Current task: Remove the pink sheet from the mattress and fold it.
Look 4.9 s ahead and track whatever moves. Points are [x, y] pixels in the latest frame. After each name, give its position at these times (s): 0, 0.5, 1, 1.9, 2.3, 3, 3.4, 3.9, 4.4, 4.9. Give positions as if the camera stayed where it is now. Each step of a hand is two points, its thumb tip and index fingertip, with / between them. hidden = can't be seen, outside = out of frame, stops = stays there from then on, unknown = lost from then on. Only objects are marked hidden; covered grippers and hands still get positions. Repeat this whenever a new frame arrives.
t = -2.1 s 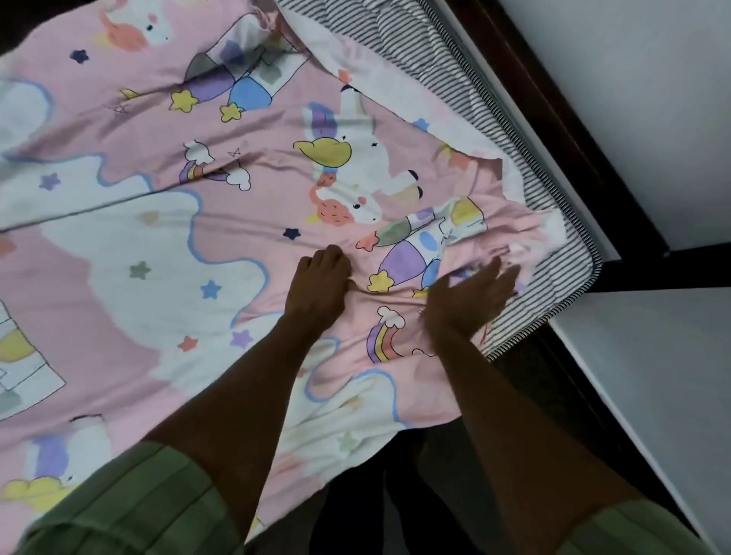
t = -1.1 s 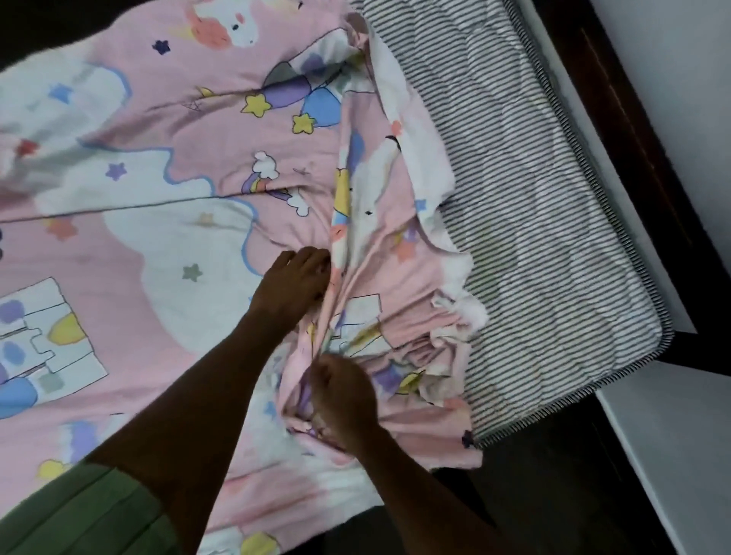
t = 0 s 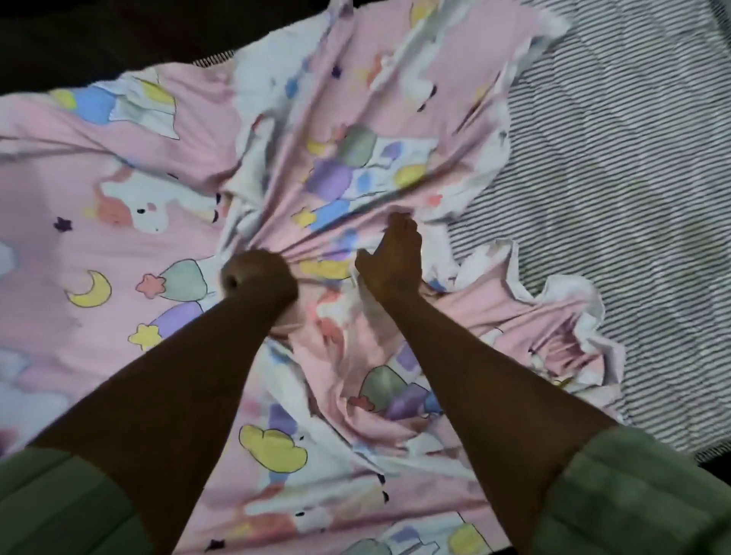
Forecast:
pink unicorn-print sheet: [297, 263] [291, 281] [244, 290] [249, 349] [235, 379] [223, 390] [193, 372] [164, 342] [162, 397] [158, 421]
left hand: [279, 271]/[266, 263] [300, 211]/[325, 183] [188, 189]/[173, 162] [328, 305]/[326, 280] [230, 376]/[228, 348] [185, 421]/[192, 401] [120, 363]/[118, 343] [127, 272]/[134, 229] [97, 330]/[75, 295] [121, 500]/[123, 460]
right hand: [365, 258]/[388, 230] [309, 258]/[314, 269] [303, 200]/[327, 165] [335, 364]/[346, 372] [252, 450]/[252, 456] [214, 455]/[224, 440] [52, 485]/[61, 469] [105, 328]/[137, 297] [156, 395]/[181, 379] outside

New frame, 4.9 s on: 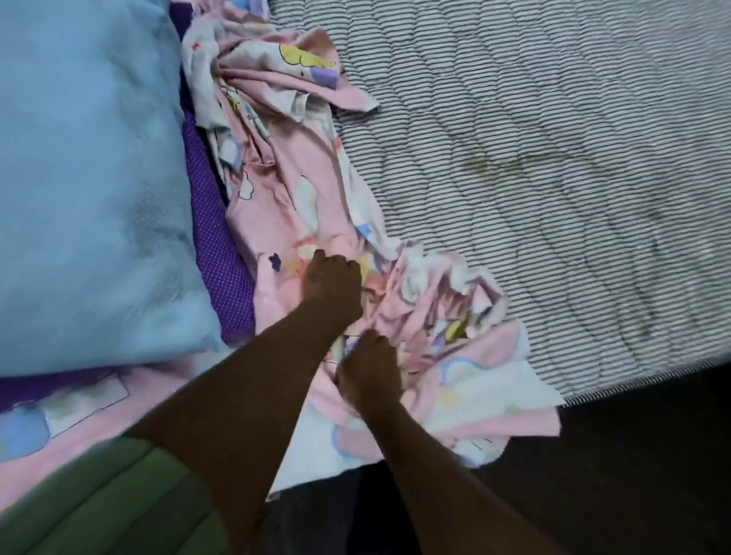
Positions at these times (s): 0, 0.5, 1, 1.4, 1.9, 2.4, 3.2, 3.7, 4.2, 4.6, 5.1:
pink unicorn-print sheet: [331, 275] [305, 313] [284, 347] [207, 371] [160, 450] [160, 450] [160, 450] [160, 450] [160, 450] [160, 450] [133, 217]
light blue pillow: [91, 183] [91, 183] [91, 183] [91, 183] [159, 191] [181, 205] [131, 144] outside [531, 78] [509, 149] [603, 52]
purple pillow: [217, 252] [217, 252] [217, 252] [217, 252] [217, 252] [63, 156] outside outside outside [366, 22] [389, 206]
left hand: [355, 293]/[349, 269] [290, 366]/[285, 342] [271, 295]/[275, 285] [94, 179]/[122, 205] outside outside outside outside outside/[423, 12] [460, 125]/[409, 146] [370, 174]/[343, 210]
right hand: [350, 355]/[358, 360] [286, 425]/[311, 409] [278, 314]/[267, 313] [127, 227]/[124, 247] outside/[85, 77] [99, 149]/[161, 162] [19, 86]/[100, 95] outside [678, 1]/[650, 27] [588, 107]/[609, 122] [482, 92]/[503, 26]

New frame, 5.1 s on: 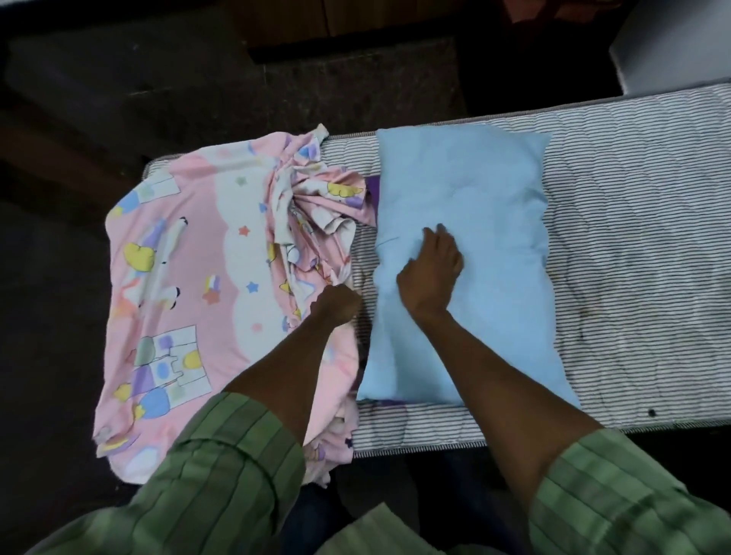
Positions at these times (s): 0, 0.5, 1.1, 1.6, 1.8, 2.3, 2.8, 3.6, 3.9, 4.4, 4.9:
pink unicorn-print sheet: [234, 298] [224, 308] [232, 310] [225, 311] [221, 321] [216, 325] [205, 316] [190, 307] [211, 319] [215, 330] [218, 336]
light blue pillow: [466, 263] [481, 245] stops
left hand: [359, 292]/[346, 302] [237, 357]/[236, 359] [210, 400]/[213, 396] [176, 382]/[179, 374] [195, 427]/[185, 405] [150, 393]/[151, 380] [167, 403]/[177, 407] [127, 410]/[128, 410] [178, 463]/[180, 432] [228, 416]/[227, 396] [210, 409]/[196, 400]
right hand: [413, 267]/[428, 234] [278, 394]/[318, 372] [229, 397]/[274, 383] [226, 370]/[231, 355] [236, 395]/[249, 369] [257, 388]/[264, 381] [202, 447]/[206, 427] [212, 443]/[220, 433] [234, 432]/[256, 440] [258, 433]/[251, 426] [290, 443]/[291, 436]

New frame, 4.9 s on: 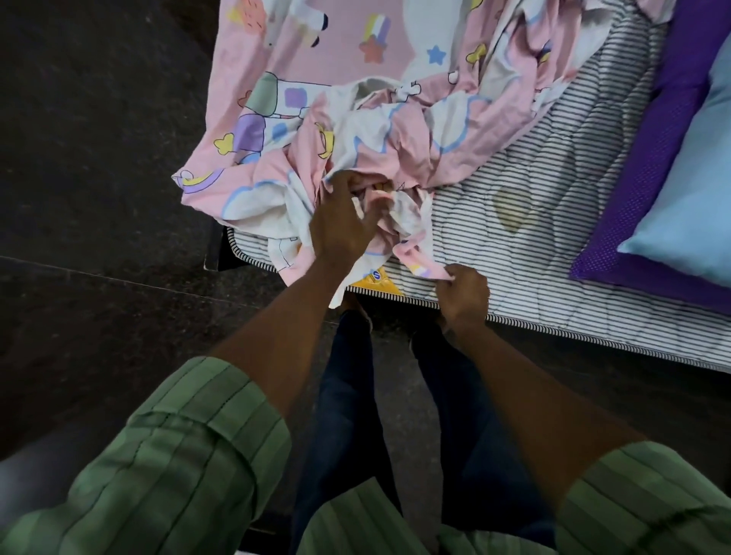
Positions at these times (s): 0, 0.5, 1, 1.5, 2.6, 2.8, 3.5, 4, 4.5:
pink unicorn-print sheet: [377, 114] [375, 116] [413, 95] [394, 208] hidden hidden outside outside [646, 392]
left hand: [378, 202]/[354, 186] [331, 294]/[337, 260] [416, 297]/[418, 292] [311, 393]/[329, 291] unknown
right hand: [444, 283]/[442, 276] [458, 277]/[462, 264] [406, 317]/[406, 250] [537, 344]/[524, 330] unknown

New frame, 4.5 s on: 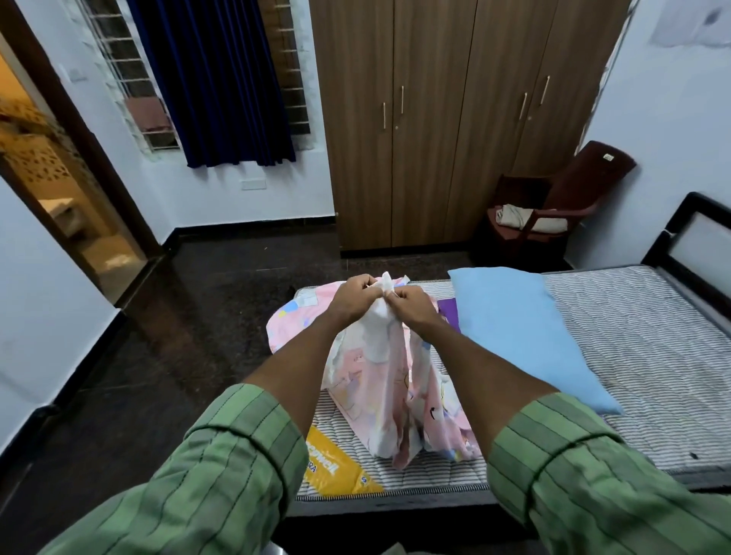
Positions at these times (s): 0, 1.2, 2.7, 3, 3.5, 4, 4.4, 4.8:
pink unicorn-print sheet: [383, 366] [392, 365] [464, 392] [571, 442] [654, 484] [618, 477] [586, 465] [559, 451]
left hand: [382, 291]/[377, 297] [399, 308]/[398, 277] [521, 354]/[532, 349] [665, 369]/[671, 368] [716, 350]/[693, 337] outside [678, 349]/[672, 333] [604, 319]/[612, 319]
right hand: [388, 292]/[389, 312] [404, 294]/[406, 310] [540, 380]/[554, 389] [727, 465]/[724, 469] outside [730, 421]/outside [729, 409]/outside outside

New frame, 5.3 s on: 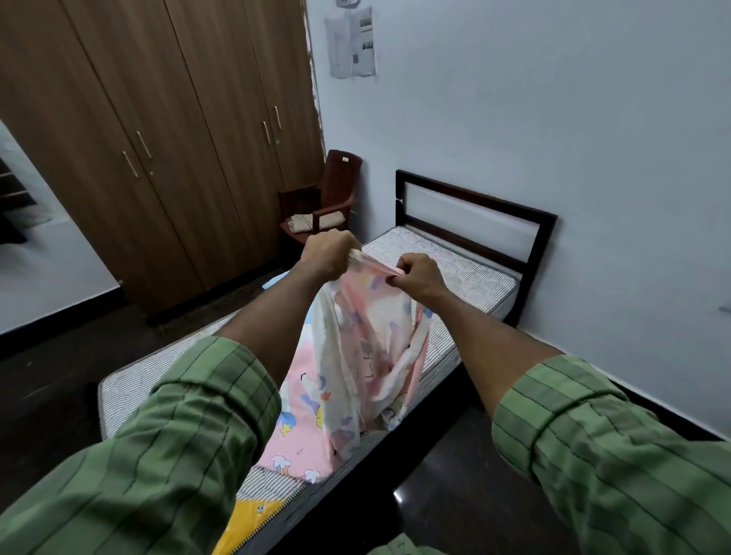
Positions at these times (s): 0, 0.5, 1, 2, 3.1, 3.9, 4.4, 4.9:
left hand: [341, 259]/[361, 251] [288, 256]/[300, 255] [379, 272]/[368, 276] [376, 301]/[375, 264] [330, 244]/[336, 237] [338, 239]/[337, 237] [302, 242]/[295, 242] [352, 272]/[355, 268]
right hand: [390, 284]/[402, 281] [439, 289]/[442, 288] [371, 295]/[381, 293] [369, 278]/[371, 276] [391, 299]/[401, 293] [376, 289]/[389, 301] [383, 283]/[401, 291] [376, 287]/[384, 291]

